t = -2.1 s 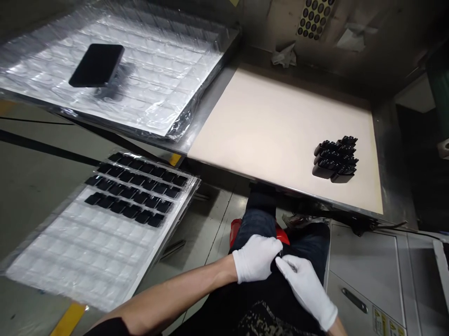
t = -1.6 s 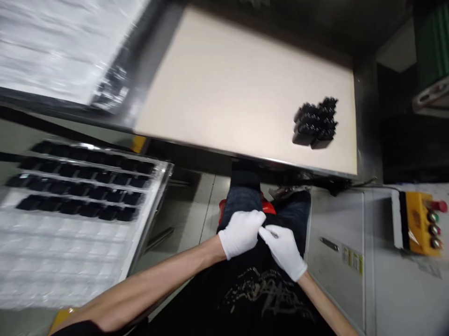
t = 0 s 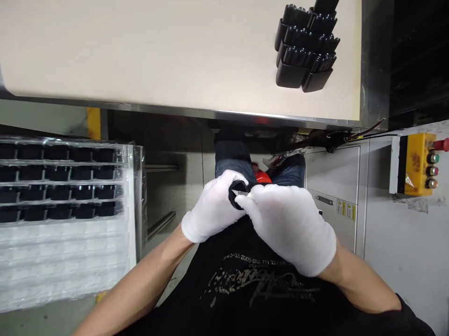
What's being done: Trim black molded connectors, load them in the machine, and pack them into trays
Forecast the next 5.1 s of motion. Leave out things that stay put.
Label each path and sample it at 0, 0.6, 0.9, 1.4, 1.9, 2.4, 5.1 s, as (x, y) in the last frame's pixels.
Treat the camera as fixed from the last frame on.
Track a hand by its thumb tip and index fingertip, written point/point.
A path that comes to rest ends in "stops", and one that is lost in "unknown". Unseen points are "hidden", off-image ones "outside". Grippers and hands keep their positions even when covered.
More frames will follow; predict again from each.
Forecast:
black molded connector: (236, 193) (239, 190) (247, 196) (230, 183) (238, 192) (241, 192) outside
slim metal trimming knife: (242, 193) (240, 194) (247, 192) (261, 189) (247, 193) (244, 194) (362, 87)
left hand: (248, 193)/(240, 186) (241, 192)/(239, 188) (245, 197)/(243, 195) (252, 195)/(240, 181) (252, 193)/(247, 186) (244, 191)/(246, 189) outside
right hand: (238, 196)/(260, 211) (239, 195)/(247, 207) (243, 198)/(259, 213) (271, 194)/(271, 215) (255, 197)/(269, 212) (247, 195)/(261, 207) (382, 137)/(371, 142)

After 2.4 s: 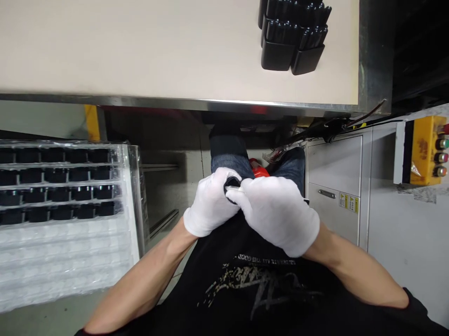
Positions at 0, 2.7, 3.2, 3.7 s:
black molded connector: (232, 187) outside outside outside
slim metal trimming knife: (234, 189) (356, 69) stops
left hand: (234, 186)/(236, 184) outside unknown
right hand: (235, 190)/(252, 202) (385, 121)/(373, 127) (386, 126)/(376, 126) (294, 175)/(289, 176)

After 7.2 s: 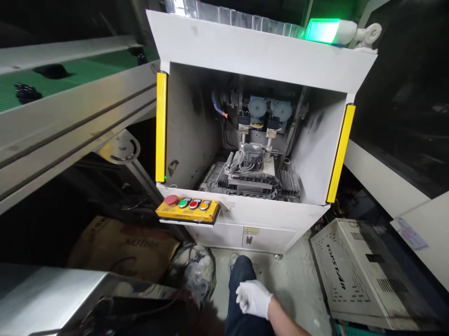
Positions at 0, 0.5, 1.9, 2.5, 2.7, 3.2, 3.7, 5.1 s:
black molded connector: (244, 119) (244, 119) (231, 114) (230, 111) (229, 111) (227, 100) (182, 265) hidden
black molded connector: (274, 123) (274, 123) (261, 119) (261, 117) (261, 117) (267, 106) (250, 228) hidden
right hand: (237, 284)/(240, 296) (249, 260)/(236, 248) (248, 123)/(253, 122) (249, 123)/(253, 121) (250, 122)/(253, 120) (254, 107)/(258, 109) (243, 234)/(238, 244) unknown

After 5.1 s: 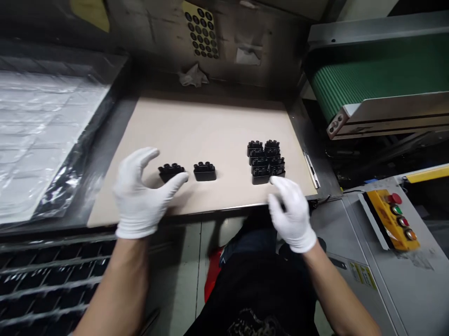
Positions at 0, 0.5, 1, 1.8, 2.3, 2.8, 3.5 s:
black molded connector: (260, 175) (261, 178) (261, 178) outside outside outside outside
black molded connector: (277, 172) (276, 176) (353, 231) outside outside outside outside
left hand: (184, 175)/(156, 152) (265, 186)/(261, 174) (270, 189)/(265, 169) outside outside outside outside
right hand: (271, 199)/(266, 180) (276, 183)/(273, 168) unknown

